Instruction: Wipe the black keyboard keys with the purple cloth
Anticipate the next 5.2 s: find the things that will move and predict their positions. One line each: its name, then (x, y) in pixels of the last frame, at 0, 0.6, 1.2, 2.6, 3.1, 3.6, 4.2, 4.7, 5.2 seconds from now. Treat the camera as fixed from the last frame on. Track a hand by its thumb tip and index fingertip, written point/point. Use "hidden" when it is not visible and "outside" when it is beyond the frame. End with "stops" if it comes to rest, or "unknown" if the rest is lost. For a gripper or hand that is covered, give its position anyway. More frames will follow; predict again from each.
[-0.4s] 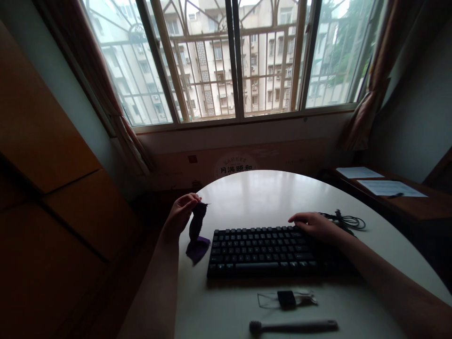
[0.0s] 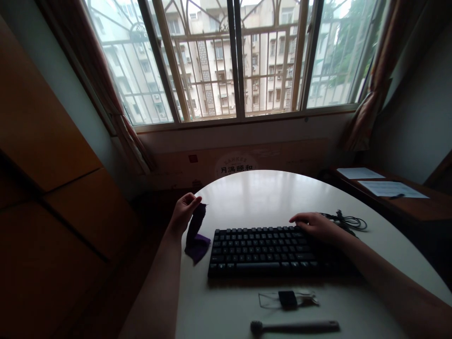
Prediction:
purple cloth: (197, 234) (199, 238) (200, 239) (204, 230) (204, 237) (204, 234) (206, 237) (203, 242) (200, 243)
left hand: (202, 198)/(196, 205) (205, 205)/(206, 215) (204, 224)/(212, 222) (207, 208)/(204, 208) (216, 219)/(216, 215) (213, 203)/(212, 204) (216, 216)/(220, 220) (218, 234)/(221, 231) (216, 234)/(217, 232)

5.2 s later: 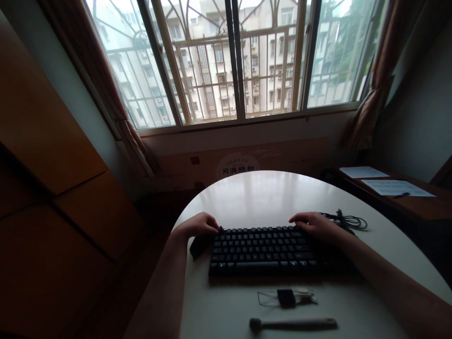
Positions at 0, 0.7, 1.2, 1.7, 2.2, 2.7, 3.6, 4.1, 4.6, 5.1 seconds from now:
purple cloth: (202, 243) (203, 243) (202, 243) (202, 246) (204, 246) (203, 246) (211, 245) stops

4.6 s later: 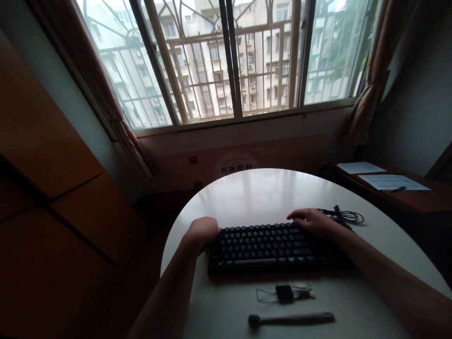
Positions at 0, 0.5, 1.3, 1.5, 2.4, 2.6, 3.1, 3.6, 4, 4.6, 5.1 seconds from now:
left hand: (223, 230)/(214, 236) (223, 230)/(216, 235) (223, 230)/(215, 235) (222, 230)/(215, 235) (220, 218)/(215, 229) (222, 231)/(213, 233) (221, 231)/(215, 237) (219, 228)/(214, 236) (219, 225)/(214, 228) (214, 233)/(218, 233) (214, 232)/(218, 232)

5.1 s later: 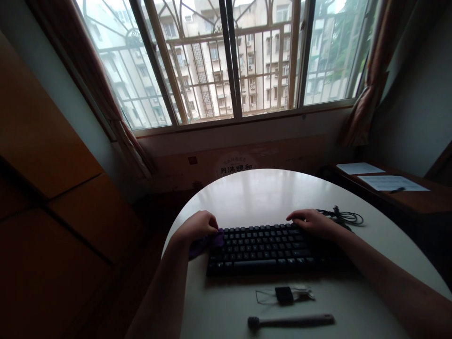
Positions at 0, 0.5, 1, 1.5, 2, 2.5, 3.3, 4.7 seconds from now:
left hand: (214, 233)/(217, 232) (216, 234)/(217, 231) (221, 230)/(219, 231) (219, 228)/(218, 229) (228, 223)/(229, 217) (224, 233)/(230, 231) (223, 234)/(228, 232) unknown

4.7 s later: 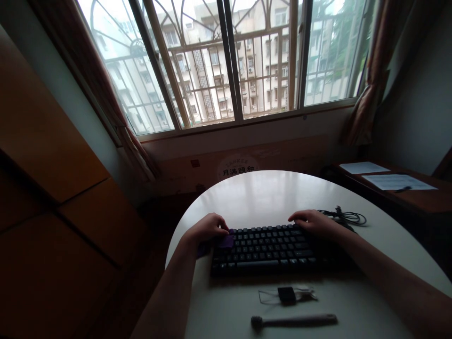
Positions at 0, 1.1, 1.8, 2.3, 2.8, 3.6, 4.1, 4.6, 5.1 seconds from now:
purple cloth: hidden (227, 241) (225, 242) (217, 240) (219, 241) (219, 242) (221, 242) (223, 239) (222, 238)

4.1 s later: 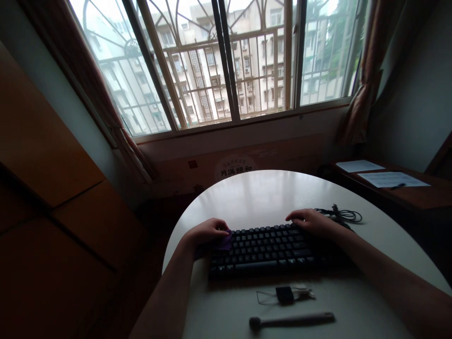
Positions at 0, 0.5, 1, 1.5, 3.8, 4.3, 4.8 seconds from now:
purple cloth: (219, 243) (221, 241) (220, 239) (220, 239) (224, 223) (228, 223) (231, 220)
left hand: (231, 237)/(230, 236) (231, 234)/(227, 235) (232, 231)/(225, 235) (232, 228)/(229, 233) (219, 236)/(219, 234) (219, 233)/(218, 234) (214, 207)/(216, 217)
right hand: (293, 221)/(286, 222) (293, 220)/(286, 222) (293, 221)/(286, 222) (293, 221)/(286, 222) (227, 214)/(226, 226) (226, 234)/(227, 234) (225, 235)/(225, 233)

